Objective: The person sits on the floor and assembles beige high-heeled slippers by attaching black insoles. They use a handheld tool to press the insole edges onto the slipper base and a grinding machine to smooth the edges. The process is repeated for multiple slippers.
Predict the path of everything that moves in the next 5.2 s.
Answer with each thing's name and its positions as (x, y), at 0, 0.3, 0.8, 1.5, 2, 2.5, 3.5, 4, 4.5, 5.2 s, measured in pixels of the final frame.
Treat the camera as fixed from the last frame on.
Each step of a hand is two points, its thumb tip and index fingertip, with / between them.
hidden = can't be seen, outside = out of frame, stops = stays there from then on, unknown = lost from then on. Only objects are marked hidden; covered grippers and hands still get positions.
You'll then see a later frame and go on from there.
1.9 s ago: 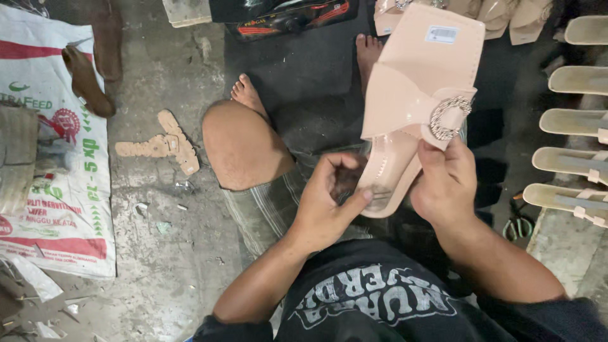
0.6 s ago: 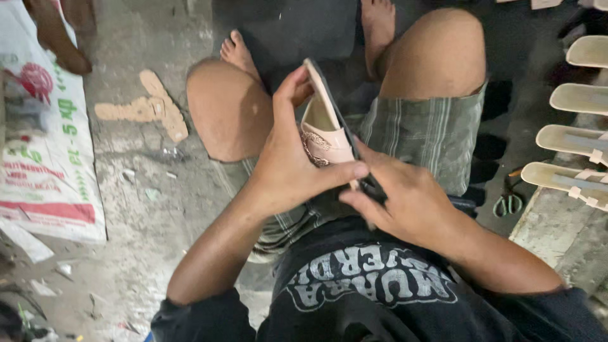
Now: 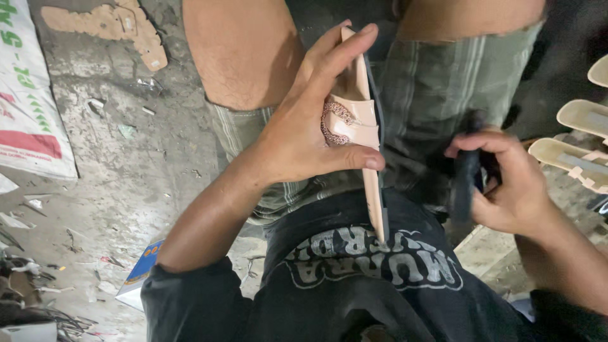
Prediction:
beige slipper with wide strap and C-shaped buckle: (361, 133) (375, 134) (376, 134) (366, 135) (367, 140) (384, 110) (393, 131) (428, 146) (371, 157) (358, 168)
black-handled hammer: (465, 176) (473, 196) (476, 179) (475, 160) (472, 176) (491, 152) (534, 163) outside (458, 186) (438, 191)
left hand: (376, 176)/(356, 40) (377, 181)/(383, 43) (381, 178)/(389, 50) (372, 169)/(373, 60) (376, 182)/(375, 53) (395, 135)/(409, 31) (409, 135)/(412, 98) (435, 189)/(451, 72) (376, 186)/(404, 125) (367, 200)/(392, 165)
right hand: (449, 185)/(457, 146) (426, 199)/(417, 178) (416, 190)/(410, 172) (410, 175)/(402, 159) (412, 179)/(411, 165) (430, 148)/(429, 132) (457, 158)/(457, 143) (508, 208)/(507, 193) (411, 190)/(410, 181) (396, 198)/(396, 191)

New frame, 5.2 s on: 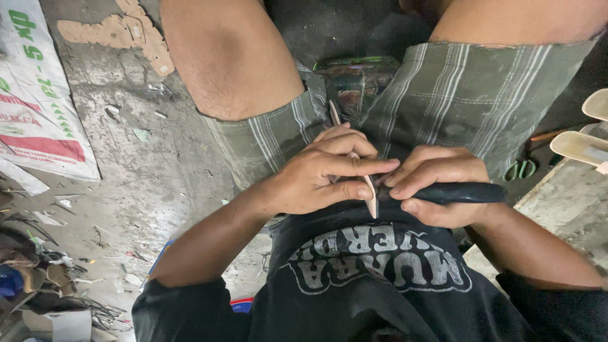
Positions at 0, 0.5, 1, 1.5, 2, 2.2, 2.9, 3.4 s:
beige slipper with wide strap and C-shaped buckle: (359, 171) (351, 167) (352, 161) (363, 148) (357, 150) (355, 156) (355, 161) (371, 163)
black-handled hammer: (445, 193) (448, 216) (435, 198) (464, 198) (442, 224) (444, 223) (446, 195) (469, 201)
left hand: (369, 204)/(395, 167) (370, 230)/(390, 156) (358, 211)/(381, 168) (380, 176)/(398, 138) (366, 211)/(360, 89) (370, 232)/(377, 120) (356, 209)/(361, 129) (368, 205)/(386, 120)
right hand: (400, 201)/(400, 194) (403, 232)/(395, 219) (397, 215)/(389, 206) (405, 215)/(412, 168) (396, 239)/(394, 212) (395, 223)/(393, 212) (401, 207)/(398, 196) (415, 203)/(402, 184)

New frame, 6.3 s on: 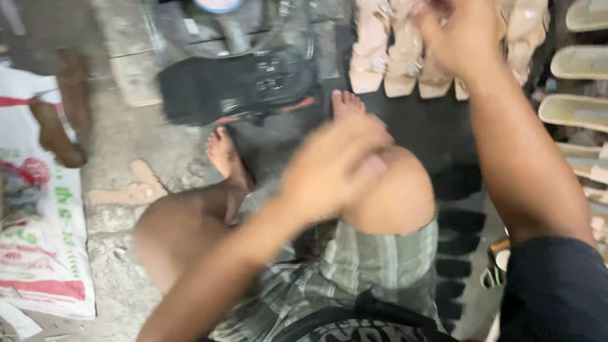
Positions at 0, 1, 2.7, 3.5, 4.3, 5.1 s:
black sole: hidden (223, 58) (208, 28) (170, 28) (348, 219) (348, 219)
beige multi-strap slipper with round rhinestone buckle: (521, 253) (521, 253) (521, 253) (521, 253) (521, 253) (443, 74)
left hand: (375, 159)/(378, 138) (222, 83)/(206, 65) (228, 72)/(204, 27) (181, 73)/(148, 51) (301, 218)/(297, 187) (364, 239)/(382, 163)
right hand: (396, 17)/(393, 7) (252, 80)/(259, 51) unknown

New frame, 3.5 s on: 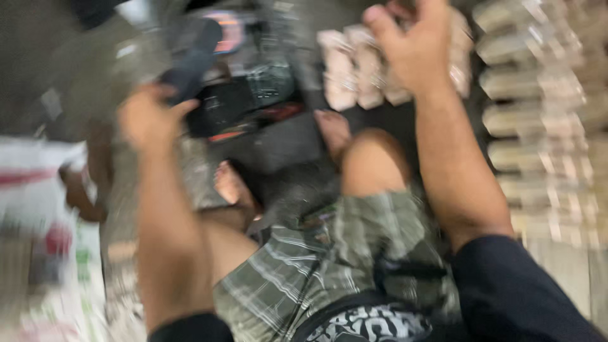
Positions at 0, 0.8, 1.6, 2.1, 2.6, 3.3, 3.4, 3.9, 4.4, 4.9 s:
black sole: (190, 65) (355, 192) (355, 192) (355, 192) (355, 192) (355, 192) (355, 192) (416, 196) (491, 200) (403, 265)
beige multi-strap slipper with round rhinestone buckle: hidden (550, 234) (396, 86) (257, 9) (263, 8) (271, 7) (278, 16) (360, 138) (368, 216) (354, 232)
left hand: (197, 104)/(171, 90) (313, 203)/(305, 178) (366, 167)/(367, 117) (282, 114)/(230, 89) (303, 133)/(274, 107) (277, 84)/(236, 72) (239, 67)/(212, 69) (336, 159)/(313, 123) (319, 217)/(305, 189) (325, 243)/(314, 203)
right hand: (370, 15)/outside (521, 221)/(511, 212) (418, 126)/(413, 96) (257, 47)/(252, 22) unknown

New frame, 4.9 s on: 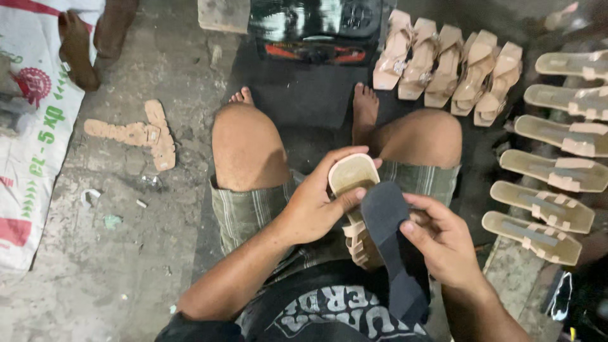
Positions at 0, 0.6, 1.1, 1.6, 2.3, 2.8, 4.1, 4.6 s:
black sole: (397, 252) (381, 236) (383, 240) (407, 193) (397, 224) (392, 208) (374, 202) (355, 181)
beige multi-strap slipper with round rhinestone buckle: (357, 207) (349, 226) (352, 231) (401, 163) (376, 198) (395, 181) (362, 227) (359, 198)
left hand: (364, 190)/(365, 150) (323, 188)/(373, 157) (367, 200)/(374, 166) (323, 212)/(313, 169) (370, 247)/(371, 240) (378, 203)/(371, 193) (287, 164)/(280, 142) (385, 209)/(396, 183)
right hand: (406, 227)/(402, 200) (391, 213)/(395, 189) (388, 219)/(398, 186) (472, 190)/(479, 192) (421, 191)/(433, 177) (410, 196)/(424, 180) (419, 238)/(428, 197) (394, 213)/(401, 193)

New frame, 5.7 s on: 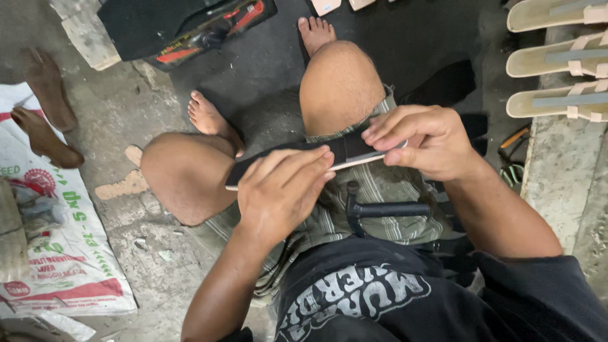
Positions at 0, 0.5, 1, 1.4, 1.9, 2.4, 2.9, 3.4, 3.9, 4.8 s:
black-handled hammer: (386, 210) (386, 210) (386, 210) hidden hidden hidden hidden hidden hidden (407, 209)
black sole: (318, 157) (323, 152) (360, 151) (345, 166) (328, 199) (339, 190) (344, 182) (350, 182) (326, 195) (290, 214)
beige multi-strap slipper with round rhinestone buckle: (334, 167) (333, 160) (366, 162) (351, 201) (332, 223) (339, 208) (342, 200) (347, 203) (323, 98) (279, 219)
left hand: (329, 173)/(328, 156) (324, 166)/(321, 149) (333, 168)/(332, 152) (354, 237)/(330, 205) (305, 273)/(291, 243) (319, 252)/(292, 229) (328, 228)/(310, 212) (308, 233)/(309, 215) (311, 196)/(304, 166) (305, 247)/(257, 171)
right hand: (385, 161)/(382, 145) (402, 152)/(384, 138) (437, 148)/(421, 138) (375, 247)/(368, 209) (330, 265)/(312, 234) (322, 247)/(306, 218) (333, 212)/(330, 204) (346, 212)/(345, 198) (353, 162)/(347, 140) (374, 202)/(365, 176)

